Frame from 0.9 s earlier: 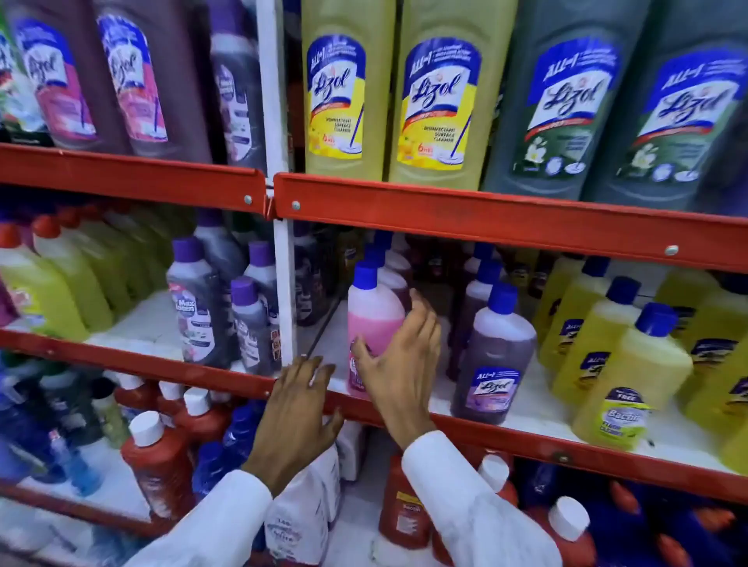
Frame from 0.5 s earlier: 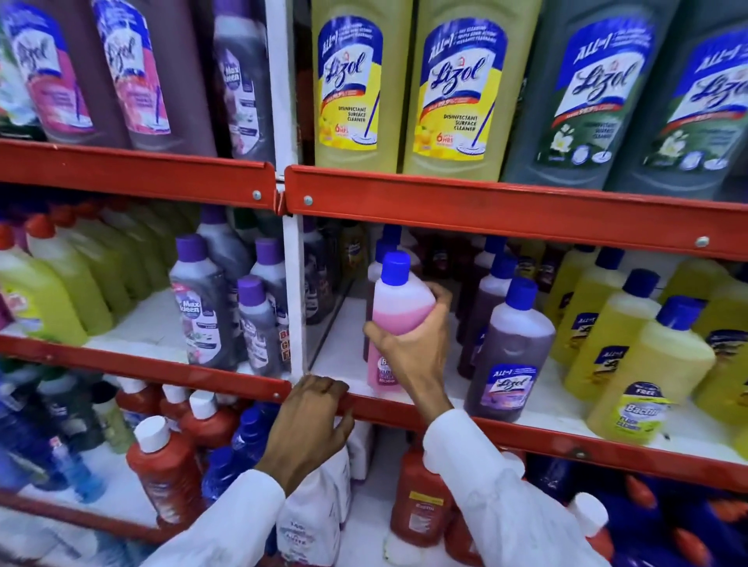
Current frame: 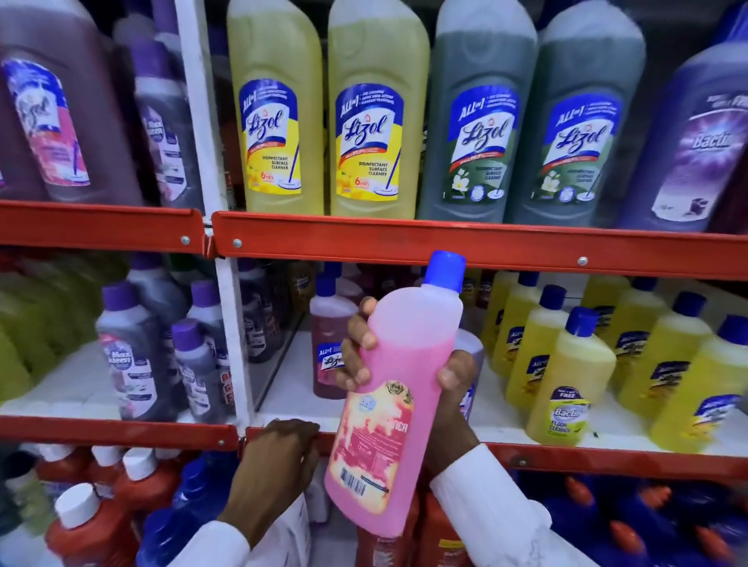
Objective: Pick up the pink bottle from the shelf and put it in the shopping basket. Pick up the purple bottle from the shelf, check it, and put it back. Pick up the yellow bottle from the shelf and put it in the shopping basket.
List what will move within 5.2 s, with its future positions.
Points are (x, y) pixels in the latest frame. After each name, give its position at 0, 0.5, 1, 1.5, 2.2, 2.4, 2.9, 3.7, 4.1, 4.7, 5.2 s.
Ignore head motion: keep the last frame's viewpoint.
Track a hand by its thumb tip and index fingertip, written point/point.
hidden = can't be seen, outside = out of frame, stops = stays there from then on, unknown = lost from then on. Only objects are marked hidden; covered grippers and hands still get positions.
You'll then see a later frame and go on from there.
pink bottle with blue cap: (394, 397) (417, 360) (515, 548) outside outside stops
purple Lizol bottle: (466, 372) (466, 372) (466, 372) (466, 372) (466, 372) (466, 372) (455, 365) (505, 366) (476, 358) (444, 368) (447, 373)
left hand: (313, 455)/(310, 455) (344, 465)/(334, 415) outside/(497, 547) outside outside/(470, 546) (432, 481)/(426, 454) (407, 460)/(397, 443) (401, 470)/(399, 440) (398, 472)/(400, 439) (399, 473)/(404, 438) (432, 478)/(431, 440)
right hand: (417, 364)/(352, 309) (380, 366)/(426, 302) outside/(515, 497) outside (514, 536)/(511, 524) (484, 448)/(495, 428) (421, 377)/(473, 352) (488, 346)/(488, 322) (435, 346)/(500, 328) (410, 362)/(470, 342) (485, 398)/(526, 375)

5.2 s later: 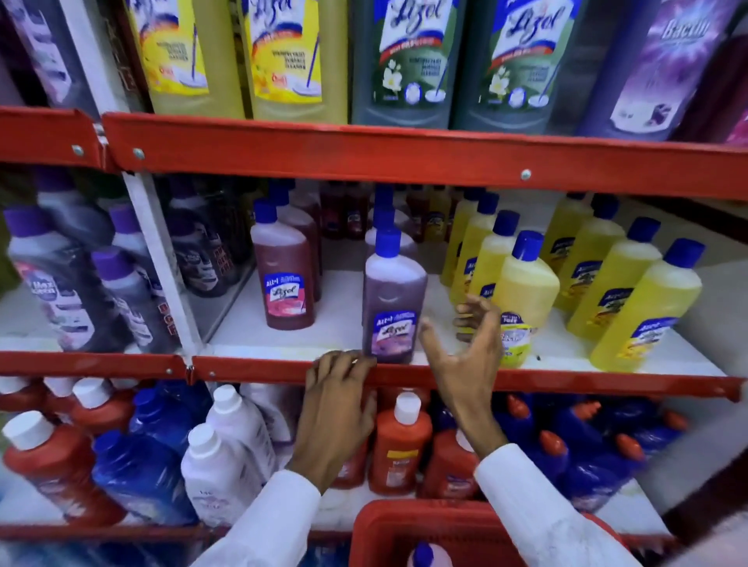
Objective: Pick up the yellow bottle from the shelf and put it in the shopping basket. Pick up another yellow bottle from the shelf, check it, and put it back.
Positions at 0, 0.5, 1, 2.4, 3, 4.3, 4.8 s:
yellow Bactin bottle: (520, 300) (516, 295) (637, 292) (557, 546) outside hidden hidden
yellow Lizol bottle: (647, 307) (647, 307) (647, 307) (647, 307) (647, 307) (691, 305) (704, 293)
left hand: (372, 397)/(373, 363) (462, 406)/(469, 365) (460, 406)/(472, 365) outside/(530, 542) outside (536, 402)/(532, 363) (534, 404)/(531, 365)
right hand: (422, 321)/(466, 299) (478, 317)/(534, 300) (630, 311)/(571, 255) outside/(546, 518) outside/(515, 555) outside/(665, 270) (726, 302)/(723, 281)

